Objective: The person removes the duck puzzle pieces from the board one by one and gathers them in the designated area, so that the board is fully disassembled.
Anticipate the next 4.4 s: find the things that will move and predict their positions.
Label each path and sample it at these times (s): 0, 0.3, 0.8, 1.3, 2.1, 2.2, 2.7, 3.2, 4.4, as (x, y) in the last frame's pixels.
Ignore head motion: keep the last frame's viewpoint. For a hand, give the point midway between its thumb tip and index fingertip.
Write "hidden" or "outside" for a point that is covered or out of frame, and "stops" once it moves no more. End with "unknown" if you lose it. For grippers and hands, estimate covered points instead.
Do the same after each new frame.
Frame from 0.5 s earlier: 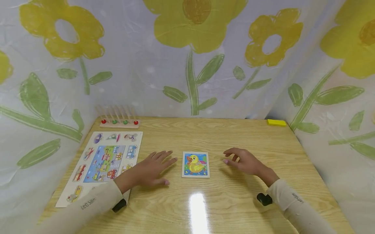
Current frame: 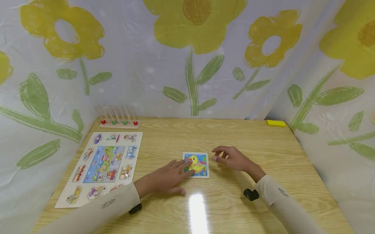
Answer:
right hand: (208, 155) (203, 154) (196, 155) (192, 156) (188, 157) stops

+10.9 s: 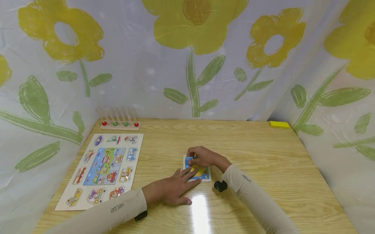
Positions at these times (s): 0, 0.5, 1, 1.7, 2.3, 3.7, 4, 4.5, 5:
blue puzzle piece with orange beak: (189, 159) (192, 158) (196, 153) (203, 152) (208, 151) (216, 145) stops
right hand: (184, 161) (187, 159) (190, 153) (197, 151) (202, 148) (210, 144) stops

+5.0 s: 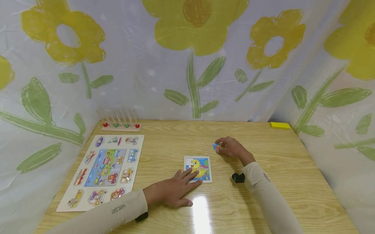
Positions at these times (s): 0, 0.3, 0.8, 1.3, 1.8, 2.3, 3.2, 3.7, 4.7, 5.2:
right hand: (211, 146) (211, 145) (213, 143) (209, 148) (199, 154) (192, 159) (189, 163) (189, 163) (189, 160) (192, 163)

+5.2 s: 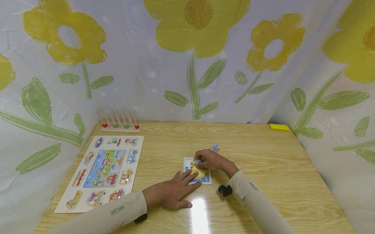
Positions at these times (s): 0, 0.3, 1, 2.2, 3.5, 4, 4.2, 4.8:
puzzle piece with yellow duck head: (197, 162) (197, 162) (198, 160) (204, 161) (218, 165) (224, 164) (226, 161) (230, 154)
right hand: (192, 164) (192, 164) (191, 161) (197, 159) (212, 162) (218, 159) (221, 158) (226, 152)

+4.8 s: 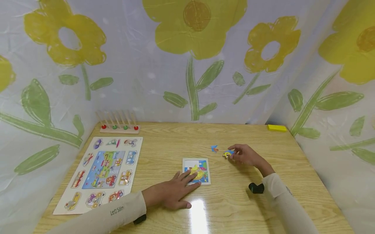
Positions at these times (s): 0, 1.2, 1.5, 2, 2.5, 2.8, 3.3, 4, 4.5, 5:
right hand: (224, 152) (223, 148) (221, 148) (221, 148) (222, 145) (223, 146) (212, 154) (197, 165) stops

